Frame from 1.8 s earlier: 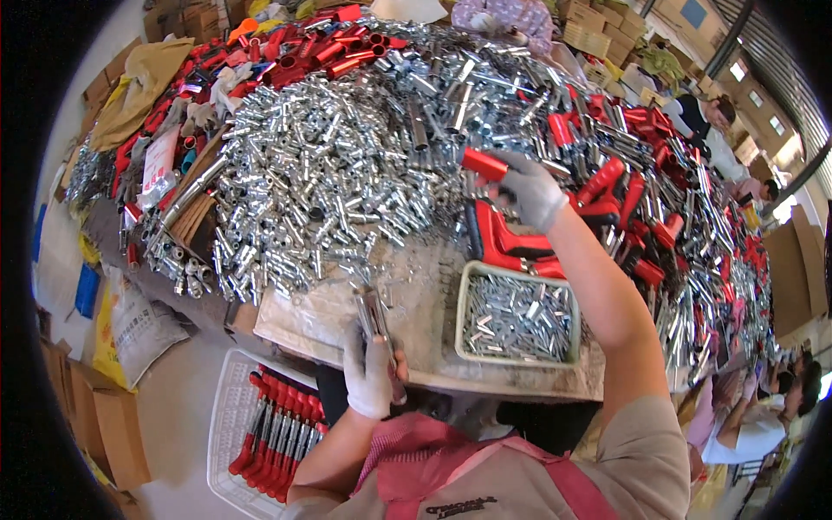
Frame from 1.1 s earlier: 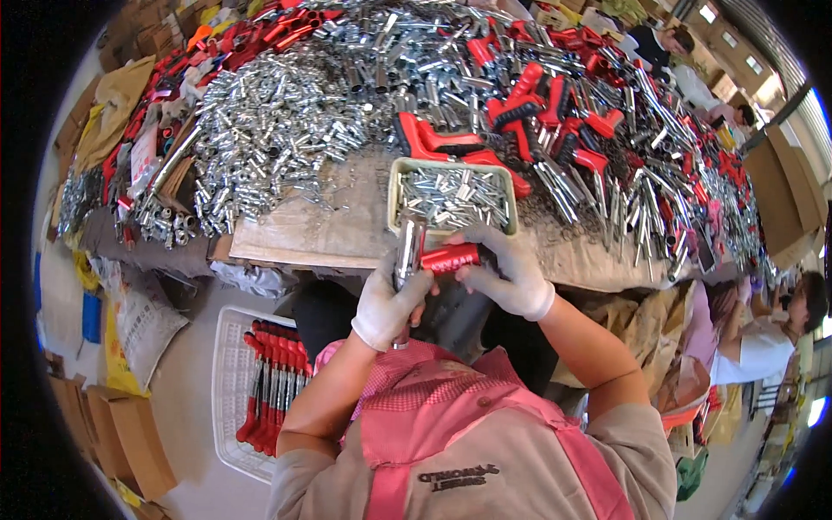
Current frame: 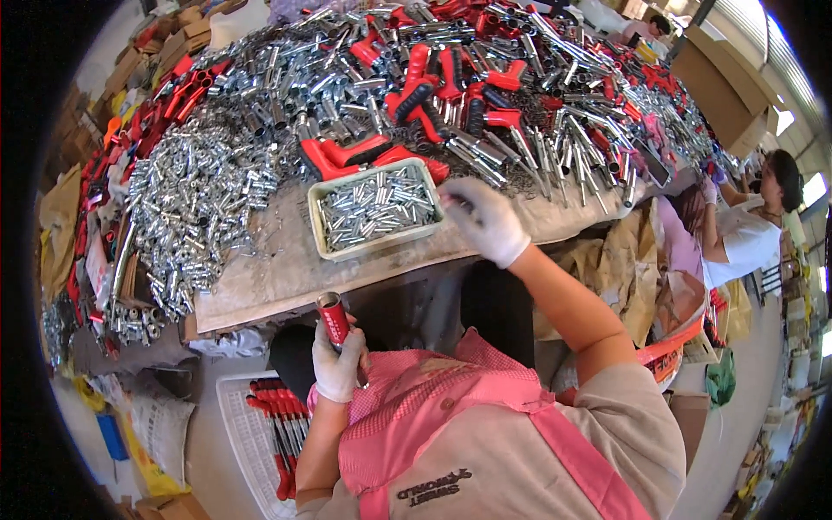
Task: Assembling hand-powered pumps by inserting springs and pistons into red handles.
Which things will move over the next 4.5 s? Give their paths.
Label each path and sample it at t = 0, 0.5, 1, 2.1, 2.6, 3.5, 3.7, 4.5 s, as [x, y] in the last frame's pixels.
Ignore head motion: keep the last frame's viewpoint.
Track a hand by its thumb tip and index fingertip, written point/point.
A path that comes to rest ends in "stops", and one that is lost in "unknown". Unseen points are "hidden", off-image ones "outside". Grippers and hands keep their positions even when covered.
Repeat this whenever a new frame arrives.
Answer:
chrome pump barrel assembly: [351, 357] [370, 350] [407, 336] [415, 339] [415, 352] [430, 350] [415, 351] [371, 312]
red printed metal sleeve: [335, 321] [335, 308] [389, 276] [405, 287] [406, 299] [420, 306] [402, 304] [381, 277]
handful of dark springs: hidden hidden hidden hidden hidden [662, 269] [581, 172] [454, 124]
left hand: [357, 330]/[349, 318] [366, 310]/[361, 308] [409, 280]/[406, 295] [419, 293]/[409, 290] [421, 309]/[413, 305] [441, 319]/[432, 315] [424, 317]/[417, 311] [399, 294]/[386, 279]
right hand: [447, 211]/[443, 196] [535, 272]/[530, 259] [646, 365]/[649, 365] [590, 356]/[596, 360] [586, 353]/[589, 358] [669, 257]/[671, 246] [577, 153]/[577, 141] [449, 132]/[445, 121]

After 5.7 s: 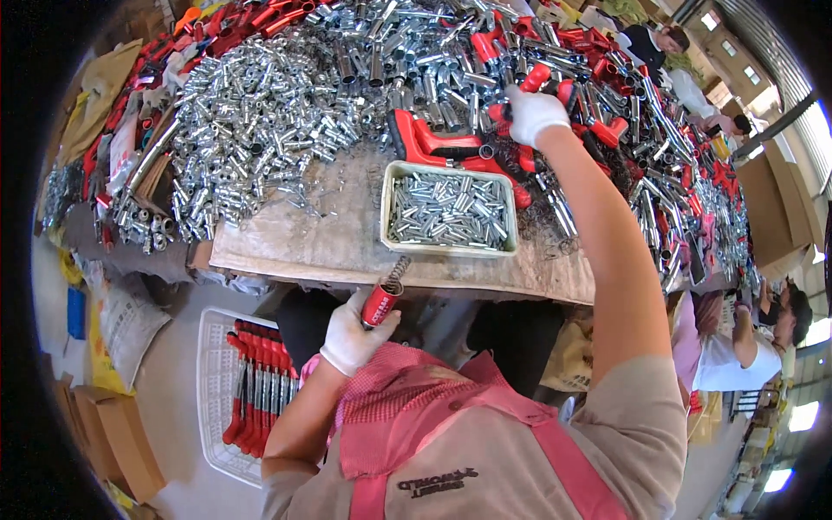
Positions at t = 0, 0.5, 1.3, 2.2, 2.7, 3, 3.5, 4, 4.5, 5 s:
chrome pump barrel assembly: [363, 330] [386, 359] [407, 398] [322, 293] [325, 290] [307, 255] [235, 248] [303, 266] [358, 277] [307, 220]
red printed metal sleeve: [380, 304] [417, 348] [436, 392] [414, 340] [416, 346] [387, 313] [279, 287] [297, 330] [297, 307] [298, 284]
red pistol-grip handle: [510, 112] [505, 324] [488, 383] [465, 371] [470, 391] [446, 367] [325, 323] [286, 359] [261, 317] [287, 311]
dark coil spring: [398, 272] [451, 339] hidden hidden hidden hidden hidden hidden hidden hidden
stepped silver nozzle: hidden hidden hidden hidden hidden hidden hidden [356, 106] [387, 245] [317, 175]
left hand: [398, 316]/[384, 294] [417, 366]/[416, 344] [434, 413]/[437, 388] [320, 250]/[346, 219] [334, 289]/[359, 284] [321, 255]/[341, 259] [218, 244]/[239, 235] [300, 279]/[316, 260] [362, 292]/[365, 266] [304, 226]/[323, 221]
right hand: [515, 122]/[516, 102] [511, 352]/[502, 324] [496, 379]/[476, 367] [453, 367]/[434, 348] [464, 361]/[417, 354] [450, 339]/[400, 335] [341, 268]/[329, 252] [372, 109]/[361, 105] [406, 238]/[395, 229] [377, 73]/[378, 65]

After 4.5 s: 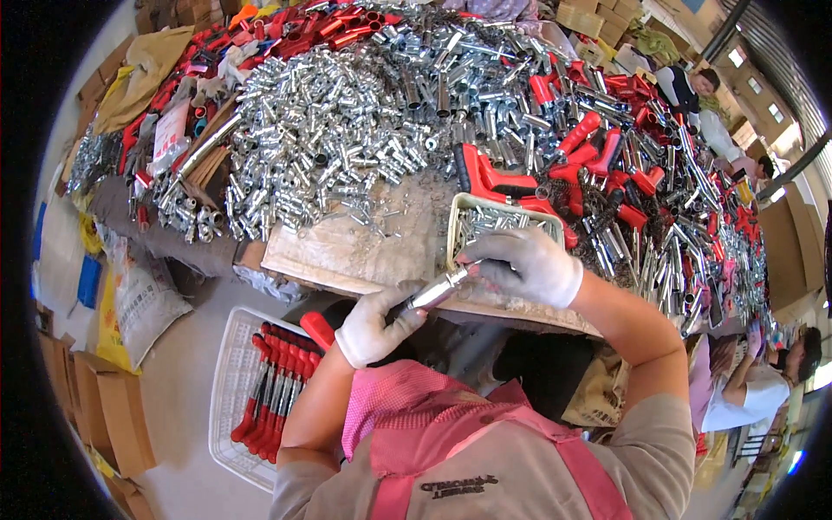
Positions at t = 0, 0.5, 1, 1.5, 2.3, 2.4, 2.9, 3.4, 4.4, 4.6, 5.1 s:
chrome pump barrel assembly: [419, 302] [373, 241] [376, 263] [384, 279] [341, 267] [333, 285] [377, 357] [411, 361] [481, 376] [498, 385] [484, 379]
red printed metal sleeve: [356, 324] [359, 302] hidden hidden [353, 349] [350, 369] [369, 427] hidden hidden hidden hidden
red pistol-grip handle: [320, 330] [352, 332] [333, 315] [317, 300] [354, 381] [355, 404] [362, 453] [366, 444] hidden hidden hidden
stepped silver nozzle: [458, 276] [386, 199] [391, 231] [411, 253] [335, 218] [326, 233] [385, 316] [435, 325] [506, 338] [530, 353] [512, 349]
ribbed silver cap with black tip: hidden hidden hidden hidden [435, 156] [466, 143] [477, 199] [493, 291] [520, 370] [525, 379] [593, 338]
crumpled white scrap: hidden hidden hidden hidden [400, 165] [408, 161] [268, 139] hidden hidden hidden hidden
left hand: [422, 316]/[426, 292] [372, 248]/[385, 244] [372, 271]/[388, 268] [377, 290]/[385, 293] [337, 280]/[354, 265] [329, 300]/[349, 284] [373, 379]/[389, 359] [405, 382]/[416, 366] [478, 393]/[483, 365] [491, 402]/[498, 388] [480, 395]/[490, 373]
right hand: [477, 271]/[465, 261] [440, 105]/[440, 97] [395, 51]/[377, 35] [397, 53]/[375, 41] [441, 168]/[431, 144] [457, 155]/[453, 138] [292, 139]/[312, 96] [501, 314]/[482, 279] [514, 387]/[515, 355] [505, 392]/[503, 363] [593, 351]/[599, 314]

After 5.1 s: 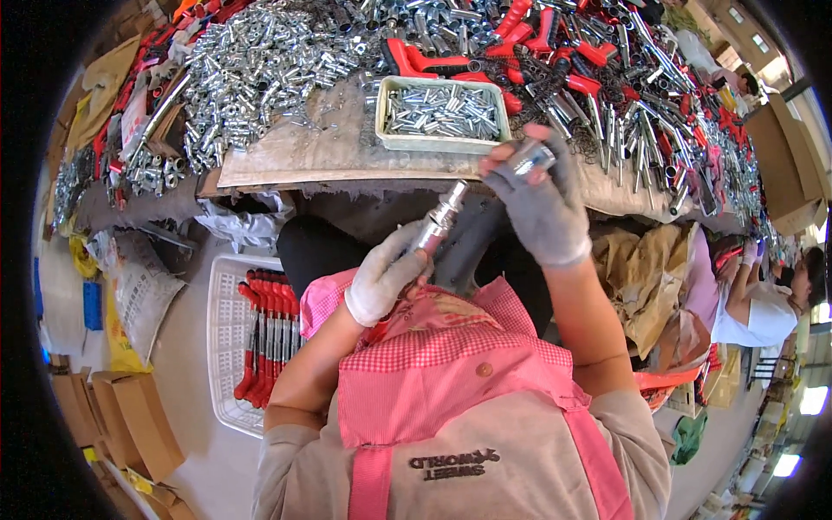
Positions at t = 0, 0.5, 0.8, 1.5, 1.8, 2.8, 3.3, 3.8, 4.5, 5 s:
chrome pump barrel assembly: [428, 238] [432, 253] [431, 256] [436, 258] [408, 258] [371, 238] [435, 298] hidden hidden hidden
red printed metal sleeve: hidden hidden hidden hidden [374, 309] [418, 252] [448, 305] [405, 288] [415, 270] [425, 251]
red pistol-grip handle: hidden [312, 284] [308, 286] [320, 296] [351, 337] [475, 268] [466, 319] [415, 292] [430, 275] [446, 258]
ribbed silver cap with black tip: [530, 160] [469, 236] [472, 232] [468, 237] [447, 214] [338, 227] [422, 284] hidden hidden hidden
left hand: [423, 252]/[438, 235] [431, 275]/[436, 246] [430, 275]/[435, 242] [446, 272]/[442, 252] [428, 251]/[428, 258] [336, 202]/[341, 205] [438, 314]/[438, 312] [404, 278]/[402, 276] [435, 254]/[430, 266] [433, 254]/[430, 238]
right hand: [534, 174]/[530, 132] [487, 244]/[462, 233] [488, 223]/[466, 179] [481, 194]/[458, 199] [469, 211]/[447, 182] [464, 291]/[468, 255] [476, 317]/[471, 301] [417, 291]/[423, 280] [445, 293]/[448, 292] [448, 279]/[451, 256]

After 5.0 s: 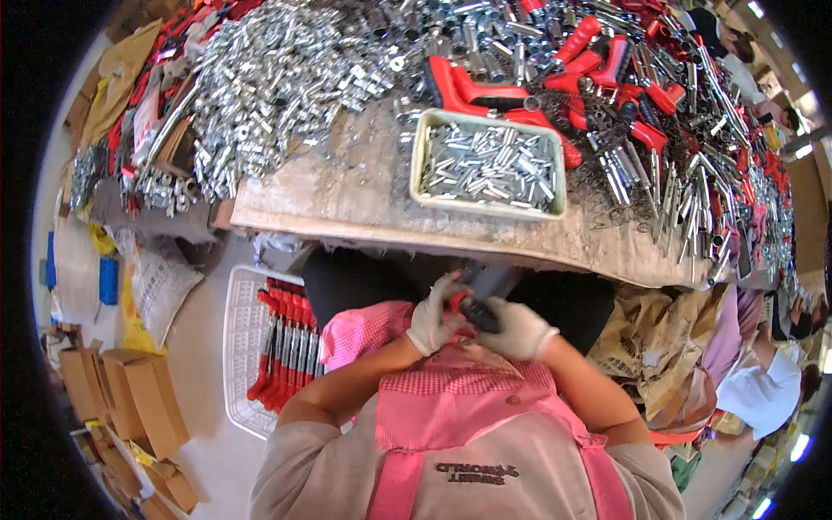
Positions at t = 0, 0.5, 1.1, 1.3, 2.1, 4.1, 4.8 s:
red printed metal sleeve: [454, 302] [261, 307] hidden hidden hidden hidden hidden
red pistol-grip handle: [474, 312] [261, 293] hidden hidden hidden hidden hidden
steel piston rod: hidden hidden hidden hidden [634, 195] [327, 232] [391, 220]
left hand: [462, 305]/[461, 286] [269, 312]/[251, 301] [335, 321]/[335, 309] [318, 314]/[311, 308] [480, 78]/[492, 76] [370, 281]/[382, 266] [355, 253]/[381, 258]
right hand: [474, 339]/[480, 310] [483, 321]/[473, 311] [511, 316]/[509, 304] [640, 227]/[641, 219] [634, 229]/[631, 221] [370, 310]/[339, 281] [464, 136]/[452, 122]

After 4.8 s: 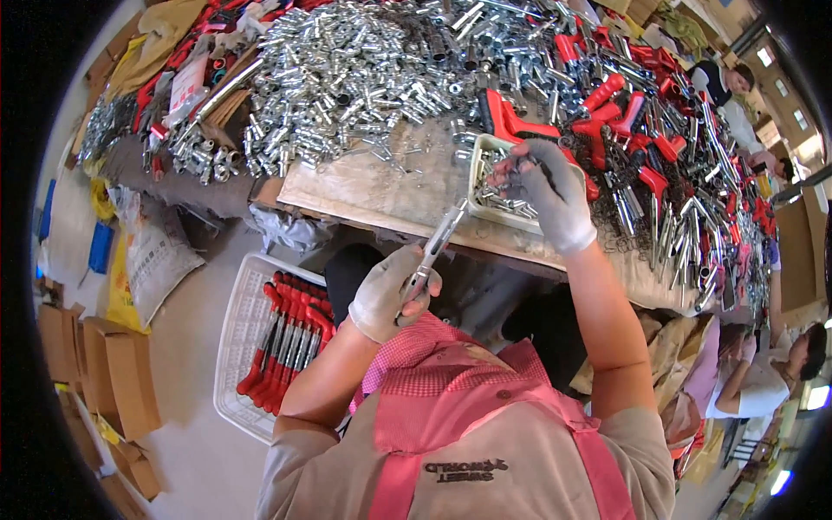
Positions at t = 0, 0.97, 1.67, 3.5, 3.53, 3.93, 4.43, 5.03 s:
steel piston rod: [449, 224] [426, 210] hidden hidden hidden hidden hidden hidden
slotted steel inner tube: [422, 270] [410, 247] [477, 305] [469, 314] [468, 316] [496, 341] hidden hidden
chrome outer barrel: hidden [513, 55] [537, 280] [501, 263] [501, 263] [497, 275] [491, 271] [515, 276]
red printed metal sleeve: hidden hidden hidden hidden hidden hidden [698, 242] [658, 226]
left hand: [412, 248]/[433, 257] [410, 246]/[414, 224] [483, 293]/[489, 285] [485, 277]/[496, 265] [484, 280]/[496, 265] [497, 308]/[502, 258] [495, 274]/[496, 276] [519, 296]/[517, 283]
right hand: [525, 162]/[515, 150] [520, 69]/[514, 64] [564, 250]/[552, 223] [513, 286]/[512, 271] [510, 291]/[508, 275] [516, 257]/[512, 250] [699, 255]/[706, 239] [672, 233]/[666, 220]

